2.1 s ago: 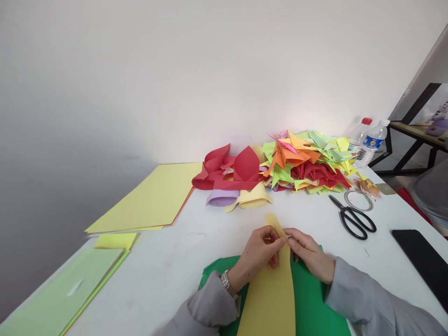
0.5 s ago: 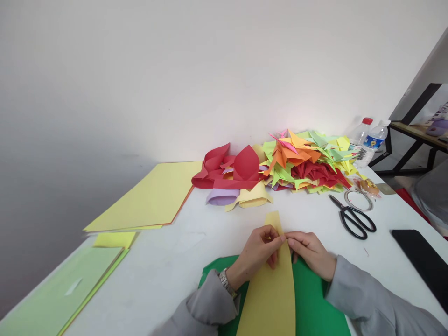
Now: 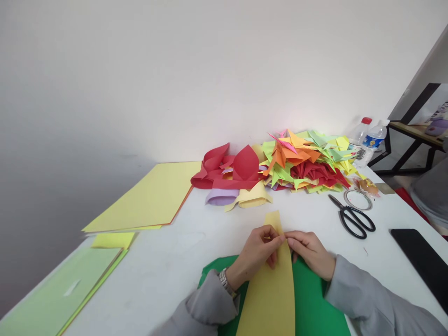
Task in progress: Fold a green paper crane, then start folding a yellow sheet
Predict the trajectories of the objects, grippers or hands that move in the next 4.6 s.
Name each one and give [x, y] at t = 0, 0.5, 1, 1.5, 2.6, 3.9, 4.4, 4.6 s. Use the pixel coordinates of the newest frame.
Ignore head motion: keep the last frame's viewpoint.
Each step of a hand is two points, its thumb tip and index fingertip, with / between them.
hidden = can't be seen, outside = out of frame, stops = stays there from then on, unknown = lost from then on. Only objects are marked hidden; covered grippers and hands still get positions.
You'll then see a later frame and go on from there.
yellow paper sheet: [272, 285] [271, 285] [274, 282] [285, 279] [291, 263] [286, 260] stops
left hand: [288, 235]/[276, 244] [286, 236]/[276, 244] [274, 237]/[272, 243] [243, 239]/[240, 247] [284, 256]/[284, 229] [285, 251]/[286, 225] [283, 246]/[285, 220] [284, 248]/[287, 224]
right hand: [287, 239]/[275, 243] [287, 238]/[275, 242] [287, 235]/[288, 244] [306, 228]/[308, 233] [307, 226]/[297, 215] [293, 244]/[282, 232] [298, 239]/[284, 235] [297, 241]/[284, 236]

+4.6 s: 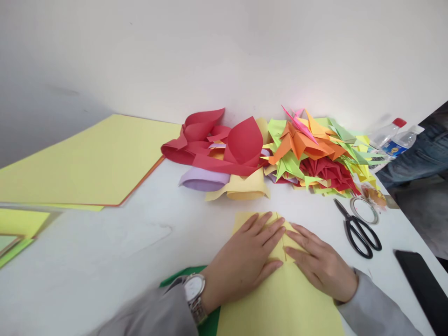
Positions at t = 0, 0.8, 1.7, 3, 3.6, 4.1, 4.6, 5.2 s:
yellow paper sheet: [282, 284] [282, 288] [281, 290] [282, 286] [285, 287] [284, 291] stops
left hand: [281, 262]/[288, 231] [276, 250]/[285, 229] [275, 249]/[283, 236] [262, 221]/[245, 214] [268, 227]/[258, 196] [254, 258]/[290, 235] [266, 258]/[281, 242] [272, 264]/[284, 251]

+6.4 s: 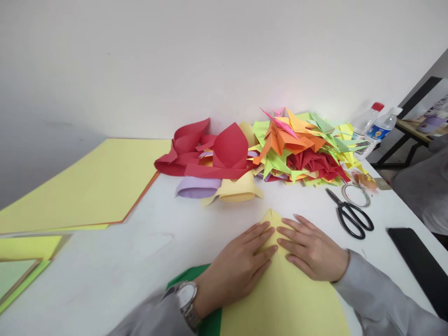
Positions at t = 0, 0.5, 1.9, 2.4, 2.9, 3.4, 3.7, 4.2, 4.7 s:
right hand: [289, 255]/[277, 243] [289, 255]/[276, 243] [288, 255]/[275, 242] [288, 257]/[276, 244] [287, 257]/[276, 244] [289, 261]/[276, 244] [292, 261]/[278, 231] [289, 261]/[278, 229] [274, 253]/[268, 220]

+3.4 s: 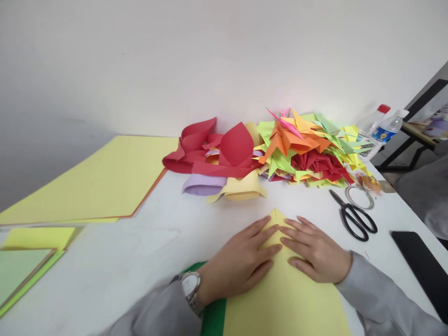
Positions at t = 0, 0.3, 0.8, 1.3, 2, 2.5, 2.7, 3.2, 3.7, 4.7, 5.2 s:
right hand: [291, 260]/[279, 242] [295, 260]/[282, 230] [291, 260]/[281, 229] [277, 251]/[271, 219] [279, 248]/[270, 216] [275, 246]/[273, 212] [279, 248]/[275, 212] [283, 243]/[275, 216] [283, 243]/[275, 216] [283, 240]/[275, 216] [274, 239]/[271, 213]

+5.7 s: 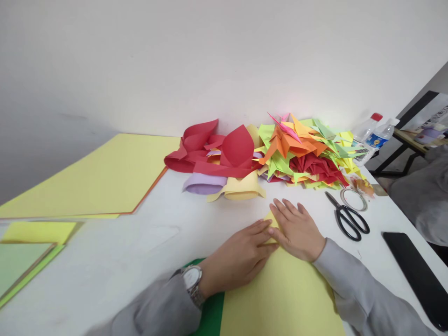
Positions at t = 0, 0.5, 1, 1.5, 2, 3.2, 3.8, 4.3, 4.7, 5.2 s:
right hand: [268, 228]/[270, 205] [268, 233]/[272, 209] [278, 226]/[272, 209] [276, 223]/[272, 208] [275, 224]/[274, 204] [295, 247]/[289, 226] [318, 249]/[309, 245] [324, 249]/[310, 242] [286, 249]/[271, 243] [278, 252]/[270, 245]

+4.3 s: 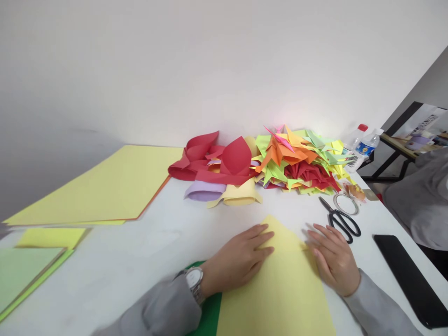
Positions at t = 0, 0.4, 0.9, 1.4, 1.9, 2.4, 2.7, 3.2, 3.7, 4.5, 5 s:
yellow paper sheet: [274, 283] [274, 282] [273, 280] [272, 280] [272, 282] [272, 283] [272, 283] [272, 284] [273, 283] [272, 282] [271, 274]
left hand: [263, 256]/[275, 252] [264, 256]/[276, 253] [260, 249]/[272, 253] [264, 243]/[272, 226] [265, 244]/[272, 223] [264, 242]/[270, 226] [258, 244]/[267, 231] [247, 259]/[257, 248] [235, 272]/[238, 280] [261, 234]/[269, 227] [264, 234]/[270, 224]
right hand: [316, 250]/[302, 244] [280, 251]/[266, 246] [273, 254]/[266, 248] [273, 254]/[266, 248] [273, 253]/[267, 249] [272, 253]/[267, 250] [272, 254]/[268, 249] [273, 251]/[268, 249] [273, 251]/[267, 248] [275, 248]/[267, 241] [278, 222]/[272, 215]

